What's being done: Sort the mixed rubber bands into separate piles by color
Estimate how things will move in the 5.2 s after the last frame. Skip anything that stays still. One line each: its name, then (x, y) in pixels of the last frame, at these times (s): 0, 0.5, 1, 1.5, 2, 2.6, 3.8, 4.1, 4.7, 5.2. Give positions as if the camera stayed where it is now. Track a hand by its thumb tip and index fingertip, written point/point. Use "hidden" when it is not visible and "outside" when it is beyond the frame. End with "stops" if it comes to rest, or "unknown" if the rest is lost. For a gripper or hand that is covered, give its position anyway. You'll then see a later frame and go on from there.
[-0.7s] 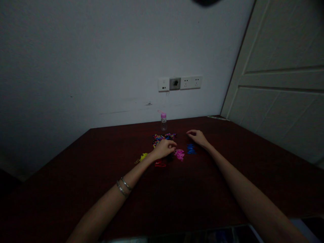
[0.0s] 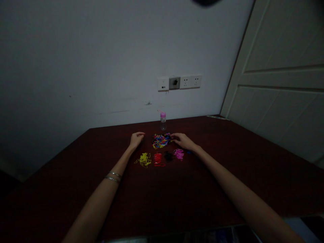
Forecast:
yellow rubber band: hidden hidden hidden (175, 134) (180, 121) (177, 121) (167, 131) (167, 132) (165, 134) (152, 141)
left hand: (144, 136)/(145, 134) (143, 136)/(144, 135) (143, 137)/(144, 135) (143, 137)/(144, 135) (143, 137)/(144, 136) (150, 130)/(150, 130) (166, 129)/(165, 130) (166, 131)/(165, 132) (164, 131)/(163, 133) (150, 138)/(150, 139)
right hand: (174, 141)/(170, 137) (175, 141)/(169, 135) (174, 140)/(168, 135) (177, 134)/(176, 128) (181, 123)/(184, 118) (177, 124)/(180, 118) (168, 132)/(168, 125) (168, 132)/(168, 125) (170, 132)/(170, 125) (173, 131)/(174, 126)

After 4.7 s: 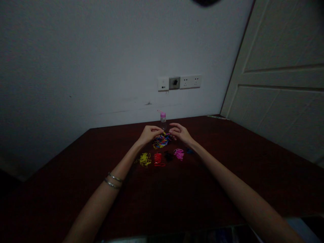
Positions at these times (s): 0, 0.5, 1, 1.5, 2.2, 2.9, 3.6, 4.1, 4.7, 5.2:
yellow rubber band: (165, 134) (152, 141) (147, 153) hidden hidden hidden hidden hidden hidden hidden
pink rubber band: hidden hidden hidden hidden (171, 137) (174, 131) (179, 120) (179, 148) hidden hidden
left hand: (164, 131)/(163, 133) (150, 138)/(150, 139) (143, 152)/(145, 153) (144, 138)/(145, 140) (144, 138)/(145, 140) (145, 138)/(146, 141) (145, 139)/(146, 141) (144, 140)/(146, 141) (145, 141)/(146, 142) (153, 146)/(154, 146)
right hand: (170, 132)/(170, 125) (173, 131)/(174, 126) (173, 131)/(173, 127) (175, 135)/(173, 134) (172, 140)/(171, 140) (175, 133)/(174, 133) (179, 123)/(178, 123) (182, 146)/(179, 147) (181, 141)/(181, 142) (193, 131)/(194, 134)

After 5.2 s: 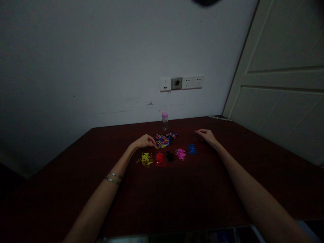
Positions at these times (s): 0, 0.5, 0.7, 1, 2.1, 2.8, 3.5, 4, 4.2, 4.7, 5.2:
yellow rubber band: hidden (156, 148) (157, 147) (157, 145) (163, 122) (147, 153) hidden hidden hidden hidden hidden
left hand: (154, 146)/(156, 146) (156, 148)/(156, 147) (155, 147)/(156, 147) (154, 144)/(155, 145) (160, 122)/(159, 125) (147, 152)/(146, 153) (148, 137)/(147, 140) stops
right hand: (195, 131)/(196, 134) (194, 132)/(195, 135) (194, 132)/(195, 135) (194, 132)/(195, 135) (194, 133)/(194, 136) (193, 134)/(194, 137) (183, 135)/(182, 136) (164, 148)/(161, 148) (162, 150)/(159, 148) (161, 150)/(157, 146) (167, 135)/(163, 133)

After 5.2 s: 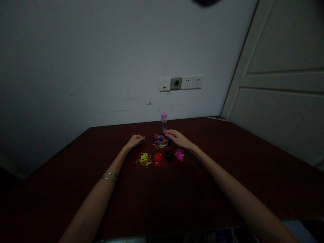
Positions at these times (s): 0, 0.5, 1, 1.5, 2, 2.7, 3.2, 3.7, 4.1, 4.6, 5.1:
yellow rubber band: hidden (177, 120) (174, 123) (169, 128) (169, 129) (152, 151) (143, 154) hidden hidden hidden hidden
left hand: (146, 137)/(144, 142) (155, 133)/(154, 137) (167, 129)/(167, 129) (170, 130)/(169, 131) (170, 131)/(170, 132) (151, 151)/(150, 152) (144, 156)/(141, 156) (149, 143)/(147, 145) (151, 138)/(148, 143) (148, 137)/(147, 141) (147, 137)/(147, 140)
right hand: (166, 135)/(162, 133) (187, 117)/(178, 120) (187, 117)/(174, 122) (180, 120)/(169, 128) (191, 121)/(184, 124) (209, 126)/(205, 128) (210, 126)/(206, 127) (199, 130)/(198, 130) (176, 141)/(174, 140) (172, 142)/(171, 141) (173, 139)/(172, 140)

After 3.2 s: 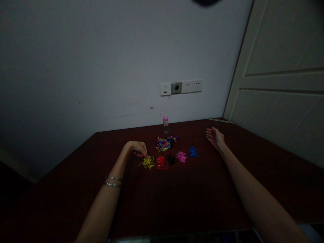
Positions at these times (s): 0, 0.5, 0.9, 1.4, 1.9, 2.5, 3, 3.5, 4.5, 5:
black rubber band: hidden hidden hidden hidden hidden (176, 126) (178, 123) (174, 129) (171, 153) hidden
left hand: (148, 159)/(145, 159) (153, 146)/(150, 148) (154, 142)/(151, 146) (151, 140)/(150, 144) (150, 140)/(150, 144) (149, 140)/(149, 143) (149, 140)/(149, 143) (149, 140)/(149, 143) (149, 141)/(150, 143) (153, 144)/(153, 145)
right hand: (212, 128)/(208, 130) (201, 132)/(200, 132) (179, 144)/(177, 143) (174, 145)/(173, 144) (175, 142)/(175, 143) (177, 128)/(176, 128) (179, 127)/(178, 126) (176, 130)/(175, 130) (171, 152)/(171, 153) (184, 137)/(184, 137)

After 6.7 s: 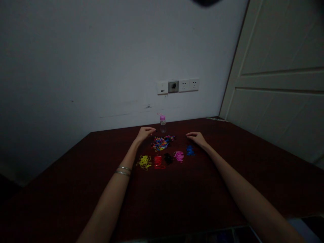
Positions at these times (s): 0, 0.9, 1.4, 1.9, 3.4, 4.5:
black rubber band: (157, 130) (165, 131) (170, 154) hidden hidden hidden
left hand: (156, 130)/(155, 130) (163, 131)/(164, 132) (169, 152)/(169, 154) (168, 155)/(169, 154) (143, 137)/(143, 140) (142, 137)/(143, 141)
right hand: (188, 136)/(186, 136) (188, 136)/(186, 135) (188, 136)/(187, 135) (188, 136)/(186, 136) (171, 146)/(172, 145) (172, 144)/(172, 146)

